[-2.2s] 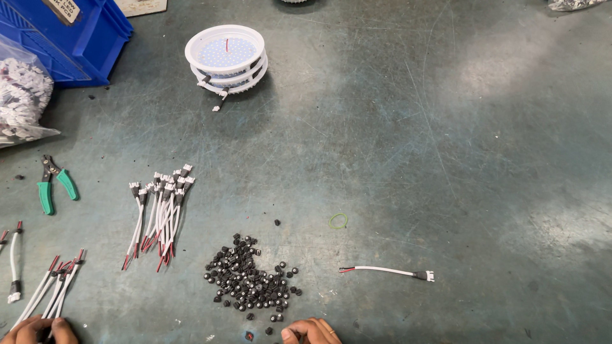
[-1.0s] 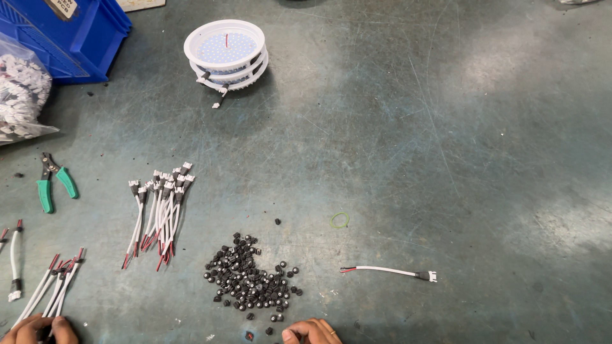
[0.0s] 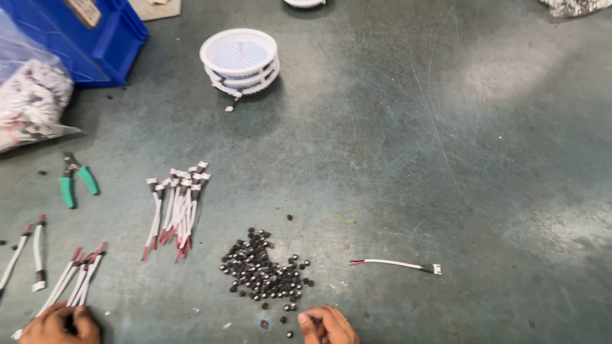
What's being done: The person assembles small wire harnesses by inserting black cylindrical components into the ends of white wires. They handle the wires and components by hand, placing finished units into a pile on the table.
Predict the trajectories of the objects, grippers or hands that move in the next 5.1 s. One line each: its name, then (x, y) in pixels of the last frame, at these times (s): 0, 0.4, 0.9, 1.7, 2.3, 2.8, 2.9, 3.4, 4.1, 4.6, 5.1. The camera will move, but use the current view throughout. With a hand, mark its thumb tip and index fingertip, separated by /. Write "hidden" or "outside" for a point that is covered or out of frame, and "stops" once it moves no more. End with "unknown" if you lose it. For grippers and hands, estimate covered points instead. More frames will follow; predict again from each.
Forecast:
white wire with connector and red tips: hidden hidden (52, 309) (153, 281) (175, 313) (177, 316) (175, 324) (166, 294) (181, 286) (181, 289) (185, 271)
left hand: (78, 300)/(72, 308) (68, 308)/(65, 315) (63, 312)/(82, 306) (161, 283)/(171, 267) (186, 304)/(195, 309) (184, 307)/(193, 316) (168, 306)/(186, 311) (169, 291)/(176, 273) (179, 281)/(192, 270) (179, 278)/(191, 279) (165, 244)/(186, 243)
right hand: (303, 315)/(310, 316) (313, 301)/(319, 302) (272, 311)/(279, 308) (180, 324)/(190, 315) (185, 317)/(171, 302) (181, 319)/(169, 309) (181, 317)/(173, 310) (174, 325)/(183, 315) (190, 315)/(197, 304) (188, 315)/(194, 305) (203, 295)/(213, 293)

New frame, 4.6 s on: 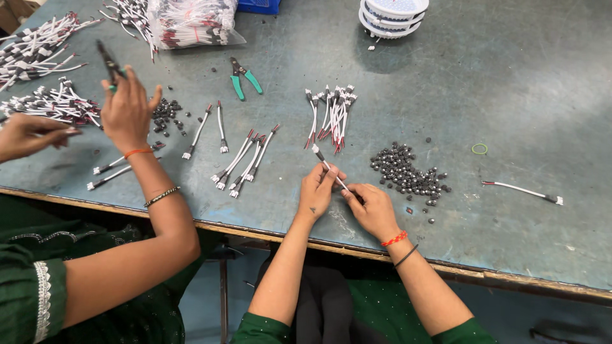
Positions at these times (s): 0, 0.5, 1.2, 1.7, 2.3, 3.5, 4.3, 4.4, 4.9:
white wire with connector and red tips: (336, 176) (330, 168) (340, 151) (343, 159) (341, 161) (340, 163) (342, 165) (342, 165) (345, 160)
left hand: (334, 168)/(338, 173) (318, 142)/(327, 149) (339, 123)/(335, 125) (347, 129)/(341, 135) (345, 133)/(341, 140) (346, 135)/(342, 143) (348, 136)/(343, 143) (348, 136)/(343, 142) (352, 133)/(347, 139)
right hand: (344, 194)/(346, 190) (347, 187)/(352, 189) (399, 212)/(402, 216) (468, 187)/(469, 190) (463, 189)/(455, 196) (450, 194)/(448, 198) (450, 194)/(448, 199) (449, 193)/(448, 199) (453, 190)/(453, 194)

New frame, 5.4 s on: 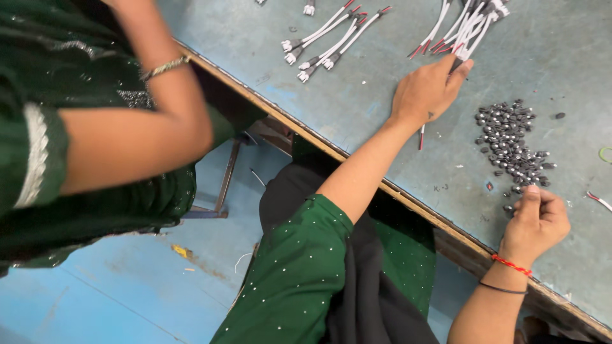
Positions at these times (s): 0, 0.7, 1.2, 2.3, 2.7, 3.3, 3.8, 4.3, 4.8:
white wire with connector and red tips: (435, 98) (436, 98) (434, 111) (436, 102) (436, 102) (436, 101) (435, 107) (465, 49) (465, 49)
left hand: (469, 66)/(453, 69) (484, 50)/(471, 45) (487, 36)/(478, 30) (475, 54)/(458, 48) (474, 56)/(458, 50) (470, 56)/(457, 53) (460, 71)/(446, 69) outside (394, 256)/(414, 230)
right hand: (532, 190)/(527, 195) (545, 183)/(538, 191) (566, 183)/(557, 193) (455, 205)/(442, 191) (489, 176)/(484, 174) (470, 176)/(467, 178) (453, 184)/(449, 182) (450, 183)/(445, 181) (438, 185)/(438, 183)

